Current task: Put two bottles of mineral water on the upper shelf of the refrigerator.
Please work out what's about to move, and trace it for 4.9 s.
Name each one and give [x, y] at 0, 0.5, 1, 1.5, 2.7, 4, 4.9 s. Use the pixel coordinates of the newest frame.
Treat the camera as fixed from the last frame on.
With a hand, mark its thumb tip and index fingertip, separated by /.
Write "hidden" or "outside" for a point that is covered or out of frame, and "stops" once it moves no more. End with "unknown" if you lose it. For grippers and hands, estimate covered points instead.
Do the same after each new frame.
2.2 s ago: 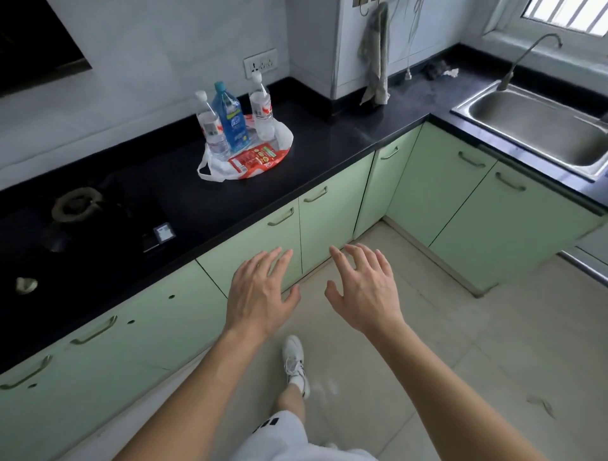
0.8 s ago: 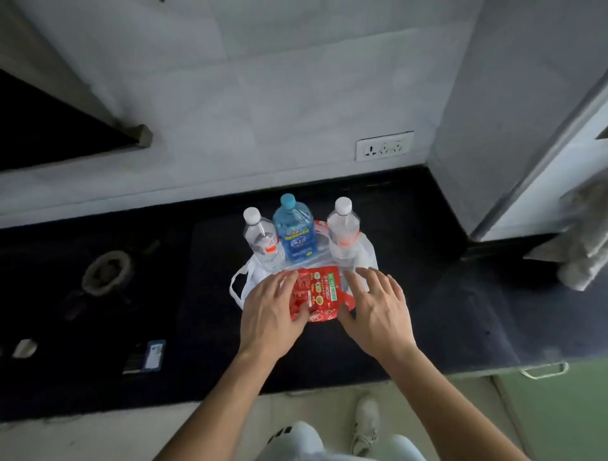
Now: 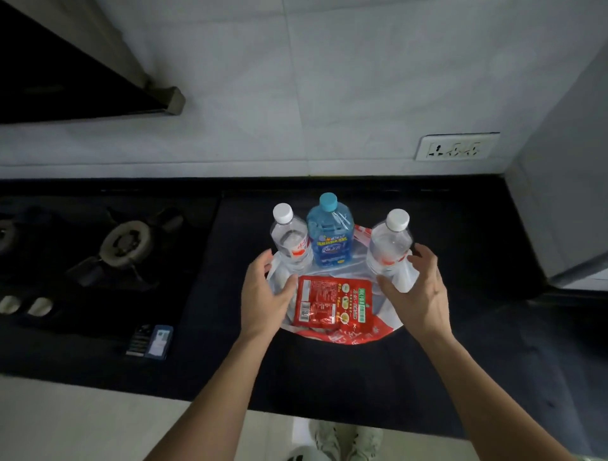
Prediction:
clear water bottle with white cap: [293, 242] [291, 240] [286, 236] [294, 229] outside hidden hidden
clear water bottle with white cap: [389, 247] [390, 245] [392, 241] [433, 218] [185, 367] hidden hidden
left hand: [295, 277]/[269, 250] [313, 251]/[290, 230] [308, 247]/[294, 231] [322, 241]/[303, 217] outside unknown
right hand: [378, 281]/[415, 248] [362, 256]/[402, 233] [363, 250]/[395, 231] [399, 226]/[421, 209] [156, 423]/[170, 347] unknown

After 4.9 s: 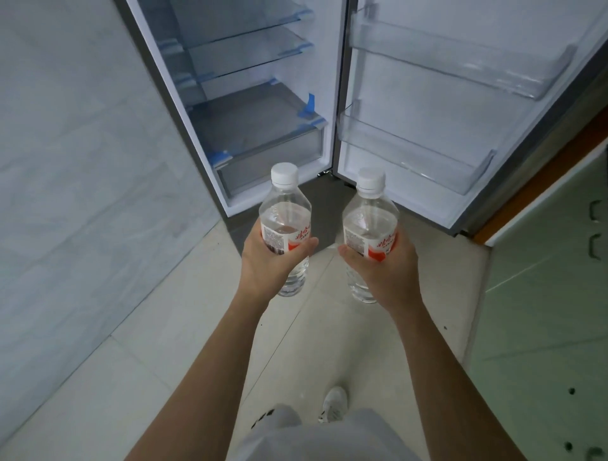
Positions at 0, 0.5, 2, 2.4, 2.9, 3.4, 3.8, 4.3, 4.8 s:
clear water bottle with white cap: [286, 232] [288, 167] outside outside outside outside outside outside outside
clear water bottle with white cap: [369, 236] [356, 161] outside outside outside outside outside outside outside
left hand: [313, 239]/[292, 217] [308, 182]/[289, 171] [237, 6]/[222, 12] outside outside outside [207, 13]/outside [196, 2]/outside outside
right hand: [339, 247]/[370, 217] [331, 186]/[349, 163] [247, 31]/[259, 13] outside outside outside [226, 25]/[237, 7] [206, 14]/[216, 4] [192, 5]/[213, 8]

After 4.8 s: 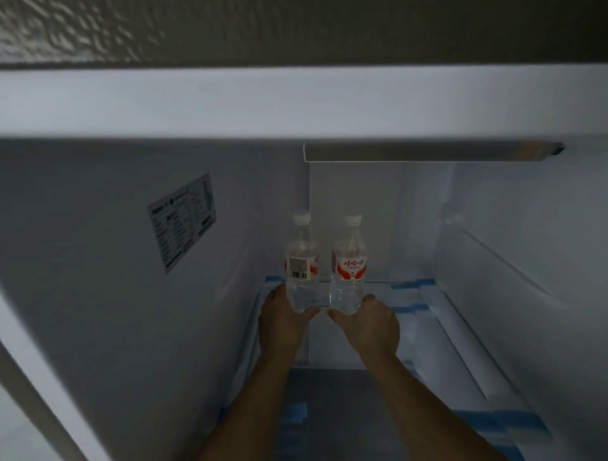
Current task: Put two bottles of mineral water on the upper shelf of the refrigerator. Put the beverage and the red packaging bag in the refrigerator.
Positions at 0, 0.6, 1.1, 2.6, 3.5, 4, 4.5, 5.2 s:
left hand: [323, 309]/[302, 291] [311, 386]/[299, 350] outside unknown
right hand: [324, 311]/[353, 315] [352, 367]/[368, 340] outside unknown

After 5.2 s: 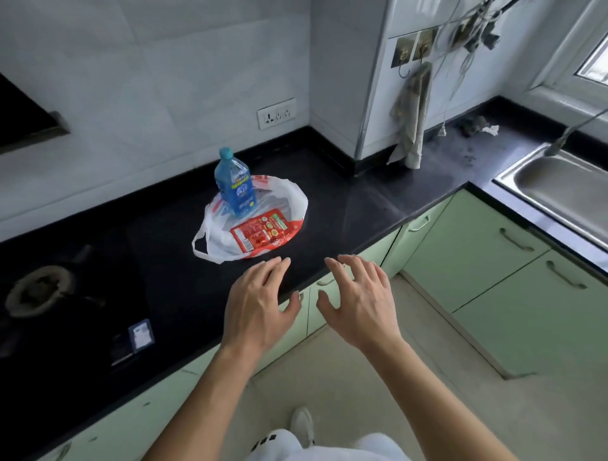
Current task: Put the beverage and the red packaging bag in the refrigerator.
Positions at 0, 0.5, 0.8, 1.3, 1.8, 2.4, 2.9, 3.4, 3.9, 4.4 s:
blue beverage bottle: [236, 183] [236, 183] [236, 183] [236, 183] [236, 183] [234, 184] [235, 184] [238, 176] [277, 147] [308, 133]
red food packet: [261, 231] [261, 231] [261, 231] [261, 231] [261, 231] [265, 231] [261, 229] [221, 218] [233, 199] [249, 181]
left hand: [296, 292]/[285, 261] [291, 226]/[280, 206] [298, 199]/[280, 186] [277, 208]/[258, 199] [264, 223]/[250, 209] [275, 233]/[253, 210] [265, 223]/[252, 215] [228, 207]/[220, 208] [237, 182]/[222, 189] [252, 167]/[240, 171]
right hand: [322, 293]/[333, 264] [321, 220]/[326, 204] [316, 185]/[314, 174] [291, 189]/[286, 175] [277, 198]/[272, 183] [249, 202]/[237, 177] [246, 203]/[229, 178] [240, 196]/[236, 174] [276, 166]/[275, 149] [303, 146]/[304, 134]

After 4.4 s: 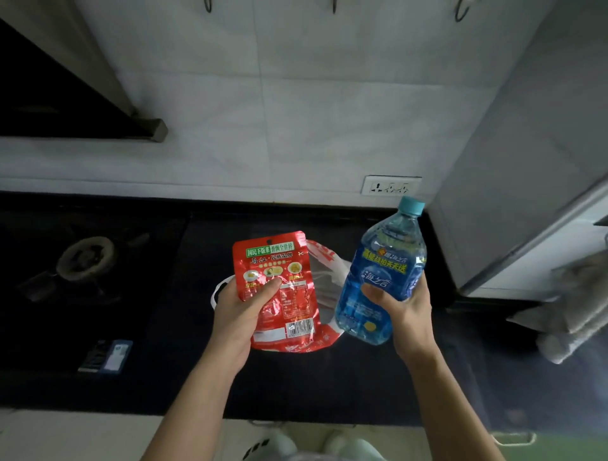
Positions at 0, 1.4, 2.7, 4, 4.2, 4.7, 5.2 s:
blue beverage bottle: [382, 276] outside hidden hidden hidden hidden hidden
red food packet: [276, 289] outside hidden hidden hidden hidden hidden
left hand: [282, 283]/[272, 273] outside unknown
right hand: [364, 290]/[385, 260] outside unknown

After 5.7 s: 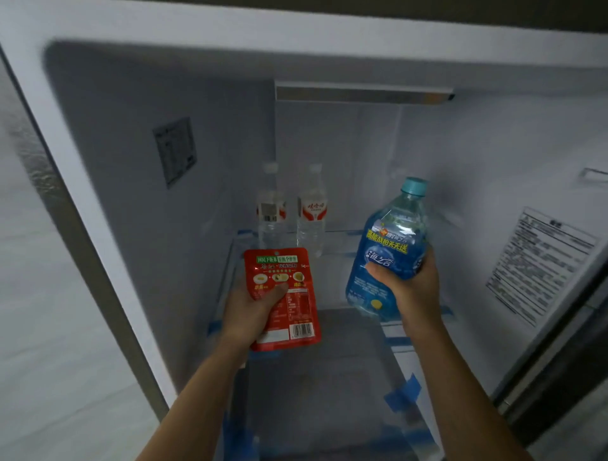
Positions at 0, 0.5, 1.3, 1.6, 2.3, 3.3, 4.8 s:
blue beverage bottle: [388, 252] [373, 235] [368, 220] [369, 219] [366, 214] stops
red food packet: [282, 298] [285, 303] [284, 304] [285, 303] [276, 329] [306, 432] [319, 373]
left hand: [289, 286]/[280, 278] [289, 290]/[281, 282] [289, 292]/[279, 284] [290, 292]/[280, 283] [282, 319]/[270, 312] [300, 430]/[290, 423] [316, 439]/[313, 401]
right hand: [365, 271]/[395, 241] [353, 250]/[380, 223] [354, 234]/[367, 217] [359, 233]/[369, 219] [368, 287]/[387, 261] outside/[342, 435] [333, 435]/[344, 397]

